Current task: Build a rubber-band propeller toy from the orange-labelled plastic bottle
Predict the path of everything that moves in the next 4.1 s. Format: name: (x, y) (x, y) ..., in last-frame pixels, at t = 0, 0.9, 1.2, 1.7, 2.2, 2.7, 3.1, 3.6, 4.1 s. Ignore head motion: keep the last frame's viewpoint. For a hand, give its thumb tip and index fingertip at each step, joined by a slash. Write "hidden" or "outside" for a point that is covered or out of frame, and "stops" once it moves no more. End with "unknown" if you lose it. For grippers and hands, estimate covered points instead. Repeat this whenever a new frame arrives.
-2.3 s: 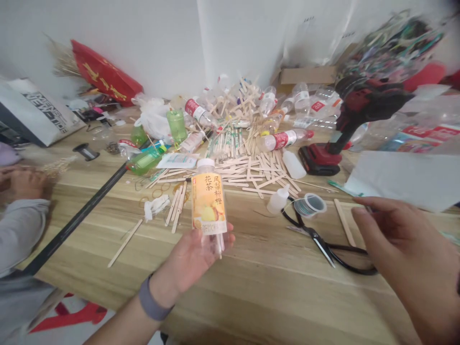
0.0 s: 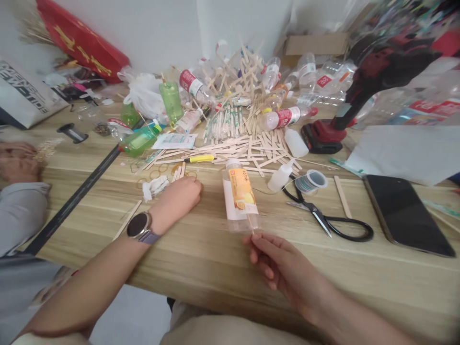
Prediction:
yellow rubber band: hidden (263, 287) (274, 251) (260, 244) (247, 238) (246, 245) (246, 237) (244, 242) (243, 243)
left hand: (196, 191)/(197, 196) (257, 268)/(251, 273) (240, 266)/(247, 272) (254, 248)/(255, 255) (237, 249)/(240, 253) (241, 251)/(245, 268) (254, 235)/(255, 242) (255, 234)/(249, 245) (253, 234)/(240, 247)
right hand: (248, 234)/(246, 244) (262, 301)/(253, 311) (262, 239)/(252, 246) (251, 226)/(256, 246) (255, 228)/(260, 237) (256, 233)/(262, 242) (252, 234)/(254, 242) (250, 230)/(257, 247) (247, 232)/(261, 247)

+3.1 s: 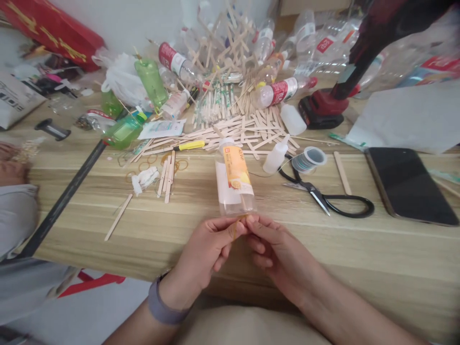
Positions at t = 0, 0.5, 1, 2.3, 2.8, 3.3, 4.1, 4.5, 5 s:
orange-labelled plastic bottle with skewer: (234, 178) (231, 181) (230, 181) (231, 181) (232, 184) (232, 185) (233, 188) (232, 189) (247, 184)
yellow rubber band: (239, 223) (238, 228) (236, 229) (240, 223) (253, 227) (250, 236) (246, 233) (245, 236) (243, 237)
left hand: (247, 221)/(250, 227) (249, 219)/(243, 231) (246, 219)/(234, 233) (244, 218)/(238, 227) (243, 228)/(240, 232) (246, 224)/(243, 233) (247, 228)/(252, 237) (244, 227)/(253, 248) (237, 256)/(238, 259)
right hand: (244, 220)/(247, 227) (242, 216)/(251, 232) (239, 218)/(255, 232) (237, 225)/(249, 240) (284, 227)/(285, 234) (256, 251)/(245, 240) (239, 230)/(241, 247) (241, 234)/(246, 246) (251, 227)/(252, 236)

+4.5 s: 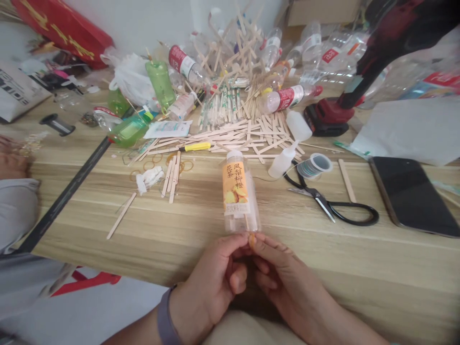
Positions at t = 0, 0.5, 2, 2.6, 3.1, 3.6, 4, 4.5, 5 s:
orange-labelled plastic bottle with skewer: (239, 192) (255, 188) (250, 183) (248, 183) (246, 185) (247, 185) (248, 186) (245, 186) (242, 185)
yellow rubber band: (252, 240) (249, 241) (250, 223) (245, 226) (246, 231) (252, 229) (251, 236) (251, 239) (239, 231)
left hand: (251, 231)/(260, 252) (243, 259)/(244, 263) (252, 221)/(253, 229) (252, 224)/(244, 236) (253, 228)/(243, 237) (253, 231)/(242, 235) (244, 226)/(235, 234) (241, 227)/(238, 233) (237, 225)/(235, 234)
right hand: (249, 237)/(253, 250) (259, 231)/(259, 240) (248, 226)/(247, 229) (246, 225)/(247, 236) (240, 231)/(247, 247) (263, 231)/(266, 246) (270, 238)/(278, 272) (253, 248)/(270, 287) (240, 240)/(230, 243)

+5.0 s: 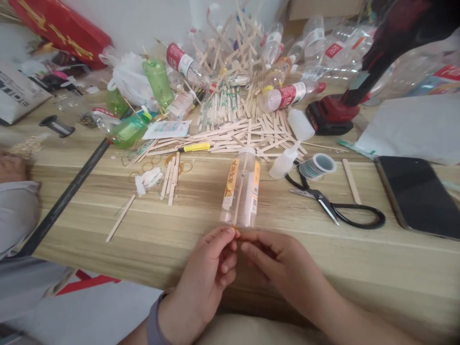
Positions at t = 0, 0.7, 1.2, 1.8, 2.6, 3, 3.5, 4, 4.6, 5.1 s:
orange-labelled plastic bottle with skewer: (241, 188) (240, 189) (243, 192) (240, 191) (238, 195) (237, 195) (228, 198) (232, 195) (234, 191) (233, 191)
yellow rubber band: (239, 235) (247, 232) (248, 250) (243, 238) (247, 245) (246, 244) (244, 241) (242, 252) (239, 235) (237, 234)
left hand: (237, 229)/(234, 239) (233, 234)/(232, 243) (234, 235)/(236, 244) (243, 236)/(240, 252) (243, 241)/(231, 260) (248, 239)/(242, 254) (249, 241)/(246, 261) (232, 267)/(227, 286) (225, 244)/(235, 245) (239, 230)/(240, 242)
right hand: (239, 245)/(229, 247) (267, 233)/(273, 246) (251, 267)/(275, 293) (245, 233)/(253, 259) (244, 259)/(257, 277) (236, 243)/(243, 263) (242, 234)/(254, 258) (250, 230)/(261, 250) (249, 228)/(255, 244) (237, 230)/(246, 253)

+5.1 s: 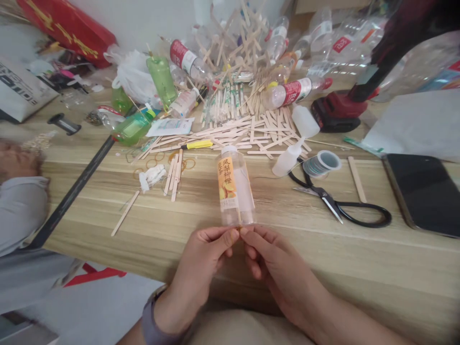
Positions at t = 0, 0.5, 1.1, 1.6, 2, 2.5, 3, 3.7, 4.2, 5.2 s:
yellow rubber band: (239, 230) (237, 231) (239, 237) (239, 240) (242, 241) (249, 233) (249, 235) (243, 243) (245, 233) (252, 236)
left hand: (241, 226)/(241, 238) (241, 227)/(232, 243) (242, 235)/(240, 245) (243, 235)/(240, 248) (238, 237)/(233, 248) (234, 235)/(234, 245) (234, 236)/(234, 246) (246, 239)/(242, 247) (243, 232)/(241, 241) (220, 197)/(213, 194)
right hand: (238, 225)/(247, 248) (236, 231)/(239, 251) (232, 243)/(240, 258) (239, 237)/(245, 270) (246, 237)/(257, 256) (264, 232)/(271, 249) (271, 238)/(276, 258) (235, 246)/(251, 267) (242, 232)/(240, 242) (249, 231)/(253, 241)

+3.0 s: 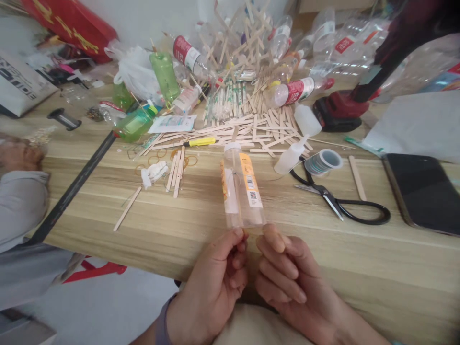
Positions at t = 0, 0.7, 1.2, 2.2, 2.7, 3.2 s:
yellow rubber band: (253, 231) (247, 239) (248, 229) (256, 231) (260, 234) (254, 234)
left hand: (237, 233)/(238, 241) (250, 235)/(246, 242) (247, 228)/(244, 236) (225, 193)/(217, 190) (250, 182)/(238, 177) (241, 184)/(231, 180)
right hand: (277, 232)/(281, 252) (239, 242)/(254, 262) (246, 227)/(243, 238) (253, 226)/(257, 237) (256, 230)/(259, 241) (258, 237)/(259, 238)

